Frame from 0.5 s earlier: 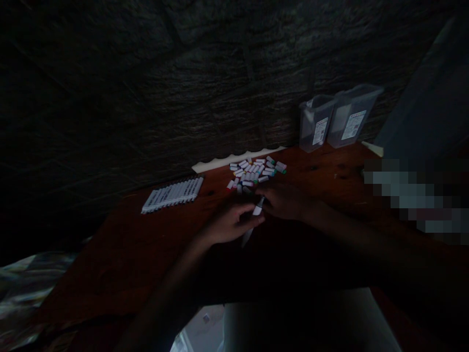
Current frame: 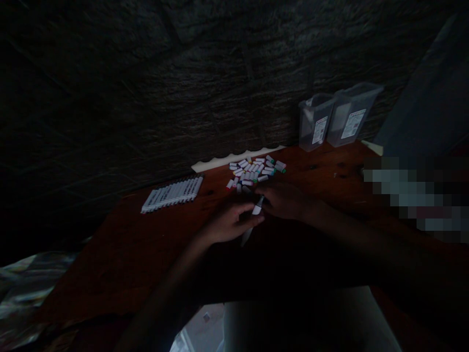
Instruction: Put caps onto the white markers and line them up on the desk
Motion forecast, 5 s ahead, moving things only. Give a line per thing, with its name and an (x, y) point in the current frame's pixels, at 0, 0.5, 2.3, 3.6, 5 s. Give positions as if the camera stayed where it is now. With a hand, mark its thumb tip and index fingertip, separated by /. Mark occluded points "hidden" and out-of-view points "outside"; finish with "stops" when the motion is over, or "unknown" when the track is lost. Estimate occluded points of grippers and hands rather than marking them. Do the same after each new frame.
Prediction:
white dual-tip marker: (253, 220) (253, 218) (240, 215) (231, 211) (230, 208)
left hand: (262, 219)/(264, 219) (262, 219)/(263, 219) (252, 213)/(252, 213) (241, 198)/(244, 199) (237, 195)/(240, 197)
right hand: (260, 203)/(255, 199) (260, 203)/(256, 198) (257, 199)/(252, 197) (280, 170)/(277, 167) (278, 171)/(275, 164)

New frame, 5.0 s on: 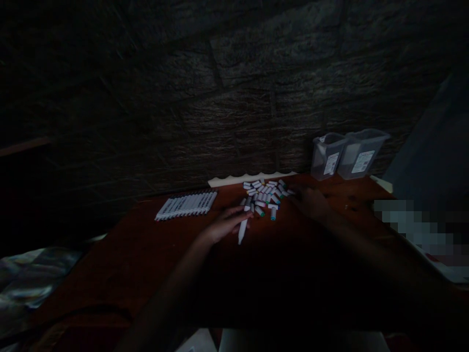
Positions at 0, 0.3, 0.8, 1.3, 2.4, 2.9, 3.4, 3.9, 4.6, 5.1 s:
white dual-tip marker: (243, 226) (243, 225) (244, 215) (243, 225) (230, 206) (229, 205) (230, 205) (232, 207) (241, 216) (240, 230)
left hand: (252, 214)/(253, 216) (248, 210)/(254, 213) (244, 203)/(250, 207) (245, 217)/(251, 216) (228, 196)/(237, 200) (227, 193)/(235, 195) (226, 192)/(236, 190) (227, 193)/(235, 196) (237, 204)/(245, 203) (240, 226)/(248, 223)
right hand: (290, 196)/(288, 188) (290, 196)/(287, 189) (291, 198)/(289, 189) (289, 197)/(287, 191) (273, 202)/(271, 181) (275, 208)/(276, 213) (274, 212)/(273, 215) stops

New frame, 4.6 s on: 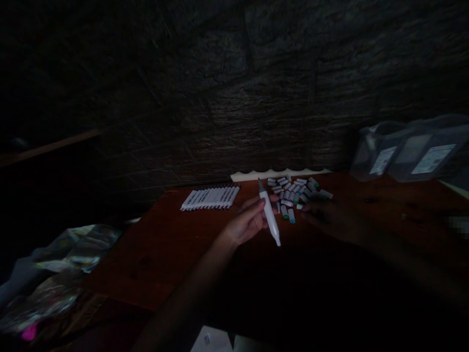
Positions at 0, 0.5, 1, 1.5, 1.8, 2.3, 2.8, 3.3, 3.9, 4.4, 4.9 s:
white dual-tip marker: (270, 214) (269, 230) (278, 220) (268, 206) (261, 199) (252, 204) (255, 208) (260, 211) (268, 215) stops
left hand: (265, 200)/(274, 200) (270, 225)/(278, 223) (276, 202)/(292, 206) (264, 192)/(271, 191) (255, 191)/(263, 181) (251, 188)/(261, 181) (252, 192)/(260, 195) (260, 199)/(267, 202) (270, 207)/(273, 211) (271, 205)/(273, 207) (272, 207)/(276, 211)

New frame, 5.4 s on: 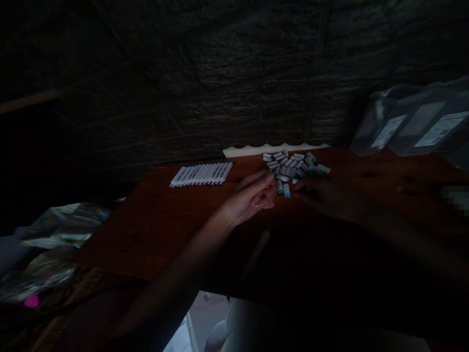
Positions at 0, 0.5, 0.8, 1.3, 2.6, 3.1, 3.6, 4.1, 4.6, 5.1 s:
white dual-tip marker: (256, 253) (287, 291) (286, 269) (266, 230) (266, 199) (262, 189) (253, 177) (255, 183) (261, 180) (258, 178)
left hand: (276, 175)/(272, 186) (298, 326)/(300, 308) (331, 343)/(327, 317) (269, 242)/(268, 223) (263, 199)/(275, 184) (260, 187)/(270, 175) (255, 163)/(263, 165) (258, 164)/(266, 171) (258, 166)/(266, 162) (252, 162)/(259, 158)
right hand: (299, 194)/(295, 194) (299, 193)/(296, 192) (299, 192)/(298, 192) (299, 192)/(297, 193) (299, 190)/(295, 194) (298, 191)/(295, 194) (299, 191)/(298, 195) (299, 192)/(297, 196) (300, 188)/(295, 181) (300, 190)/(294, 183)

